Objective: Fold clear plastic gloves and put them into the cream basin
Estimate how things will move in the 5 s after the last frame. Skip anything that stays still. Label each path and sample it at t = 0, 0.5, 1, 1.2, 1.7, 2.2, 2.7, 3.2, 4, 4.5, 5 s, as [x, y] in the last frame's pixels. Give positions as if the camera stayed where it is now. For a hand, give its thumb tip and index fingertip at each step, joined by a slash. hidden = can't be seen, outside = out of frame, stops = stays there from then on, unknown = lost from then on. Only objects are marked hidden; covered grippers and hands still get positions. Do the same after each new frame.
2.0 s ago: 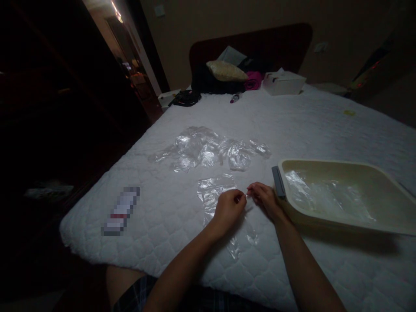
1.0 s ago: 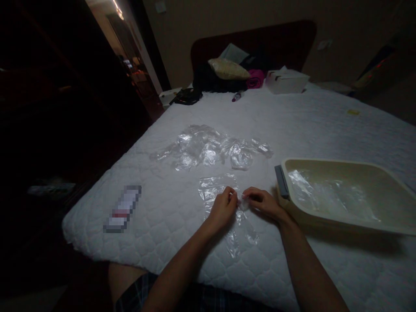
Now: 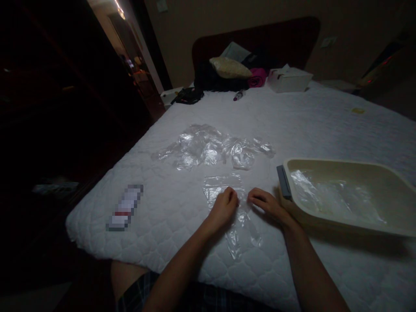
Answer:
left hand: [236, 193]/[238, 200] [236, 194]/[239, 196] [236, 200]/[238, 201] [235, 195]/[237, 194] [206, 186]/[207, 188] stops
right hand: [249, 199]/[249, 202] [248, 200]/[248, 198] [248, 201]/[243, 201] [248, 198]/[245, 197] [245, 182]/[246, 187] [243, 186]/[243, 185] [244, 186]/[243, 183] [244, 186]/[243, 183] [244, 186]/[244, 184] [247, 188]/[243, 187] [247, 188]/[244, 188]

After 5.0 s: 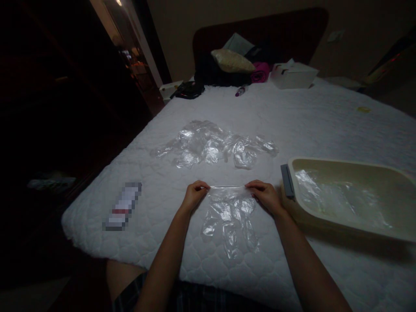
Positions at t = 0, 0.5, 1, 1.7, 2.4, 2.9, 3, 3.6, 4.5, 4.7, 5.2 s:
clear plastic glove: [230, 215] [230, 214] [230, 214] [229, 211] [231, 208] [232, 208] [232, 208] [225, 202] stops
right hand: [250, 189]/[246, 188] [251, 188]/[245, 187] [251, 188]/[245, 187] [249, 187]/[246, 185] [250, 184]/[249, 183] [255, 187]/[261, 201] [254, 188]/[258, 201] [249, 184]/[247, 190] stops

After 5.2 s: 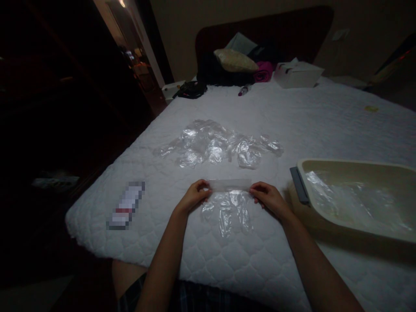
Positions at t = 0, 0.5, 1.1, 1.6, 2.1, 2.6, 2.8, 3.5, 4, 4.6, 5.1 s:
left hand: [213, 192]/[210, 188] [213, 193]/[211, 189] [212, 192]/[210, 191] [209, 194]/[211, 192] [208, 195]/[212, 194] [207, 196]/[212, 197] [209, 198]/[213, 198] [211, 198]/[216, 197] [213, 197]/[214, 196] [208, 193]/[207, 198] [211, 197]/[209, 200]
right hand: [250, 190]/[251, 190] [250, 191]/[250, 189] [250, 191]/[250, 189] [251, 193]/[250, 192] [253, 195]/[250, 194] [254, 197]/[247, 197] [254, 196]/[247, 197] [235, 198]/[238, 202] [238, 198]/[241, 200] [254, 194]/[254, 190] [246, 200]/[250, 197]

